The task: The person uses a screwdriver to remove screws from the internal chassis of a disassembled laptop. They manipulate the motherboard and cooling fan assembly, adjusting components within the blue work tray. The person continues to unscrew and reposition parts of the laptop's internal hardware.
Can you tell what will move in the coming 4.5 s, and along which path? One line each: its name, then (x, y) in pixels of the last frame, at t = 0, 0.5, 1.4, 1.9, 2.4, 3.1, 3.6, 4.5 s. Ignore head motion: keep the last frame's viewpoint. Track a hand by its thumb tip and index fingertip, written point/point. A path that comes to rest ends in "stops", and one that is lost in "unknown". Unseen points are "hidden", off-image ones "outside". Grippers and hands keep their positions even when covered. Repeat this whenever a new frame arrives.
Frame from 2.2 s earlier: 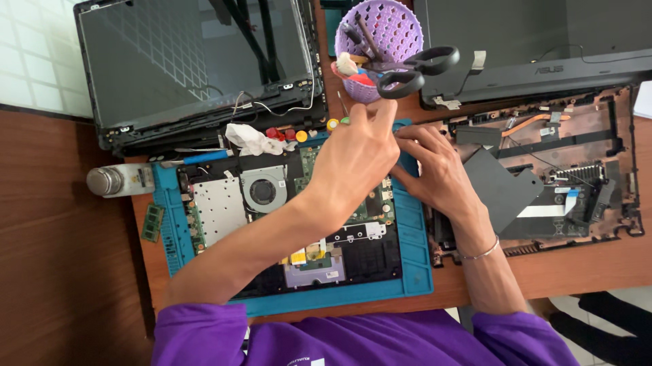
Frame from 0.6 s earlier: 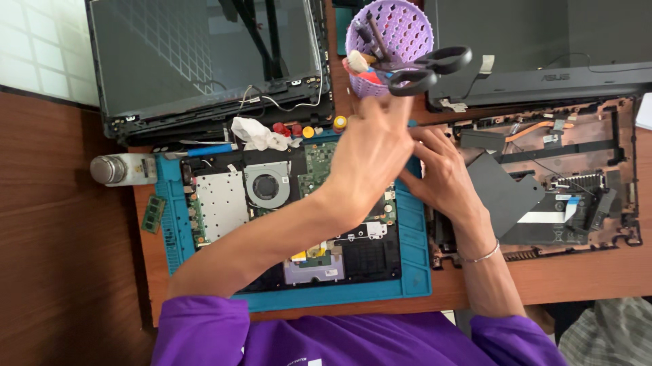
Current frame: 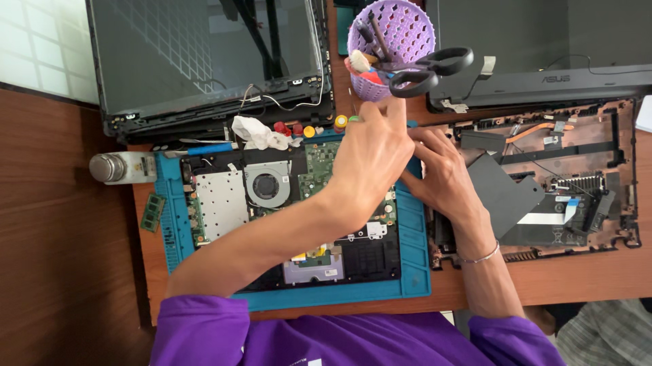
left hand: (377, 138)/(371, 127) (400, 146)/(400, 134) (395, 144)/(396, 130) (392, 147)/(391, 138) (380, 144)/(376, 136) (380, 152)/(379, 141) (381, 146)/(380, 139) (389, 148)/(385, 141)

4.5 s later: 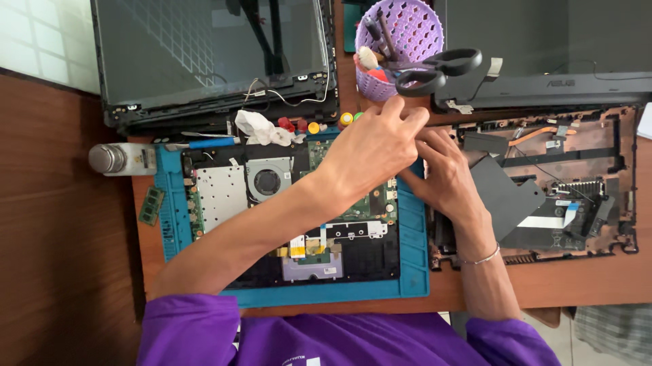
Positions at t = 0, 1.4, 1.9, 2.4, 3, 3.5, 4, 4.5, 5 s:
lime green screwdriver: hidden (162, 275) (146, 279) (154, 276) (171, 261) (186, 249) (172, 259) (160, 269) (209, 261)
open laptop chassis with motherboard and fan: (292, 211) (292, 211) (292, 211) (292, 211) (292, 211) (305, 213) (299, 218) (292, 218) (324, 228)
left hand: (392, 146)/(388, 139) (155, 285)/(158, 282) (139, 296)/(158, 294) (145, 293)/(164, 289) (163, 278)/(179, 267) (177, 265)/(194, 246) (165, 274)/(188, 280) (150, 288)/(179, 290) (197, 276)/(221, 282)
right hand: (401, 168)/(405, 144) (267, 227)/(253, 211) (201, 208)/(161, 214) (195, 209)/(166, 214) (301, 198)/(300, 188) (364, 207)/(385, 175) (373, 211)/(392, 183) (375, 212)/(390, 180) (403, 216)/(417, 189)

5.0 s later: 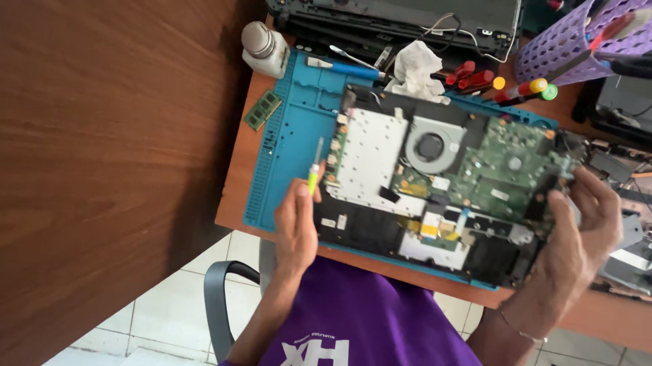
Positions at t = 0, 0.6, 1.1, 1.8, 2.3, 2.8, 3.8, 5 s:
lime green screwdriver: (314, 176) (325, 182) (296, 186) (284, 180) (256, 192) (248, 182) (248, 170) (259, 160)
open laptop chassis with motherboard and fan: (441, 186) (441, 198) (430, 200) (419, 192) (412, 184) stops
left hand: (300, 185)/(315, 202) (310, 192)/(324, 206) (287, 194)/(306, 205) (271, 190)/(290, 202) (252, 205)/(279, 196) (244, 192)/(243, 182) (246, 179)/(242, 168) (252, 168)/(251, 163)
right hand: (550, 200)/(582, 177) (542, 210)/(564, 193) (528, 210)/(547, 191) (517, 197)/(538, 178) (469, 171)/(493, 153) (320, 176)/(317, 149) (308, 154)/(301, 133) (304, 152)/(297, 131)

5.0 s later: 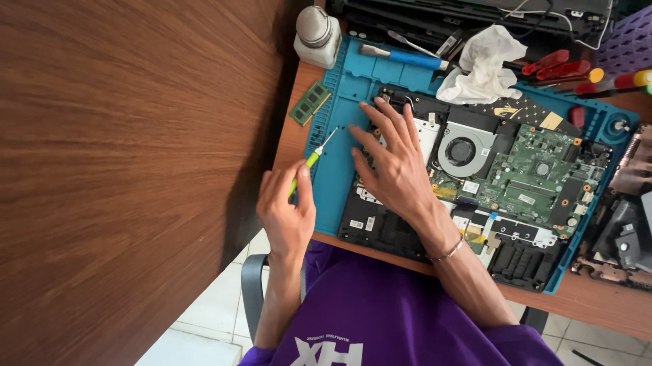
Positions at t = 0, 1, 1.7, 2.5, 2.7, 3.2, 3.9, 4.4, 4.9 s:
lime green screwdriver: (312, 159) (300, 186) (306, 188) (296, 185) (292, 185) (307, 189) (332, 192) (361, 189) (398, 187)
left hand: (304, 167)/(303, 161) (289, 190)/(290, 196) (290, 191)/(293, 203) (283, 189)/(285, 196) (280, 189)/(282, 199) (292, 192)/(293, 197) (319, 189)/(317, 191) (348, 186)/(345, 188) (385, 187)/(385, 181)
right hand: (357, 151)/(352, 129) (341, 150)/(337, 139) (340, 167)/(337, 158) (339, 164)/(340, 158) (336, 160)/(337, 153) (342, 173)/(347, 164) (374, 181)/(382, 173) (402, 186)/(411, 179) (431, 189)/(442, 181)

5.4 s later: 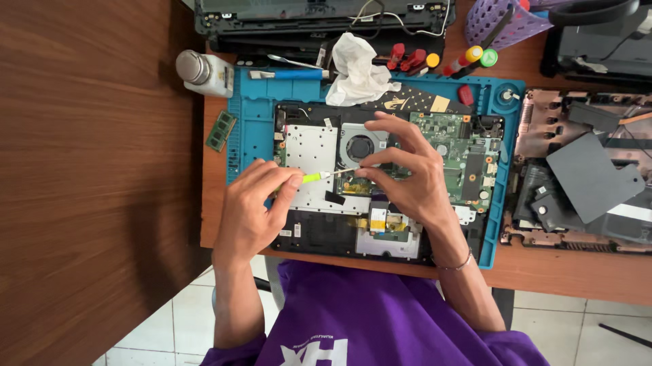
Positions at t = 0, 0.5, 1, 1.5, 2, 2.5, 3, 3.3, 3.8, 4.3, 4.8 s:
lime green screwdriver: (315, 177) (325, 174) (324, 170) (323, 152) (330, 132) (336, 134) (357, 145) (361, 151) (361, 153) (352, 145) (317, 123)
left hand: (298, 175)/(297, 176) (310, 175)/(307, 173) (310, 174)/(309, 167) (314, 159)/(310, 153) (326, 139)/(316, 138) (330, 137)/(325, 137) (347, 146)/(338, 146) (353, 154)/(344, 150) (355, 156)/(344, 154) (337, 150)/(343, 143) (324, 133)/(324, 133)
right hand: (358, 173)/(363, 165) (361, 175)/(365, 165) (363, 171)/(366, 163) (363, 169)/(371, 142) (370, 164)/(373, 141) (371, 163)/(374, 140) (372, 160)/(376, 141) (376, 156)/(379, 147) (375, 157)/(376, 147) (369, 166)/(374, 137) (371, 166)/(373, 139)

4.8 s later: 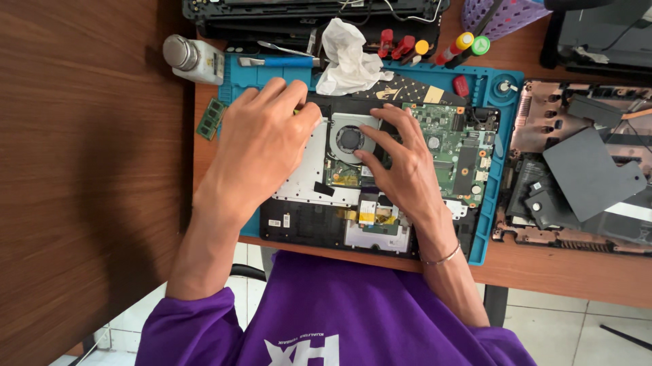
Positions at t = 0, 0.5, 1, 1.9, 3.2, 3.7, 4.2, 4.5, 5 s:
lime green screwdriver: (300, 111) hidden hidden hidden (229, 136) (210, 182) (200, 186) (197, 182) (234, 185)
left hand: (307, 121)/(307, 121) (318, 125)/(317, 108) (317, 122)/(313, 109) (329, 124)/(311, 110) (223, 140)/(218, 135) (204, 192)/(200, 183) (195, 194)/(193, 186) (189, 194)/(188, 187) (219, 194)/(237, 193)
right hand: (359, 156)/(361, 129) (359, 155)/(362, 128) (359, 154)/(362, 127) (358, 154)/(363, 126) (340, 166)/(339, 137) (262, 187)/(250, 157) (252, 187)/(243, 161) (261, 167)/(251, 136) (293, 132)/(295, 89)

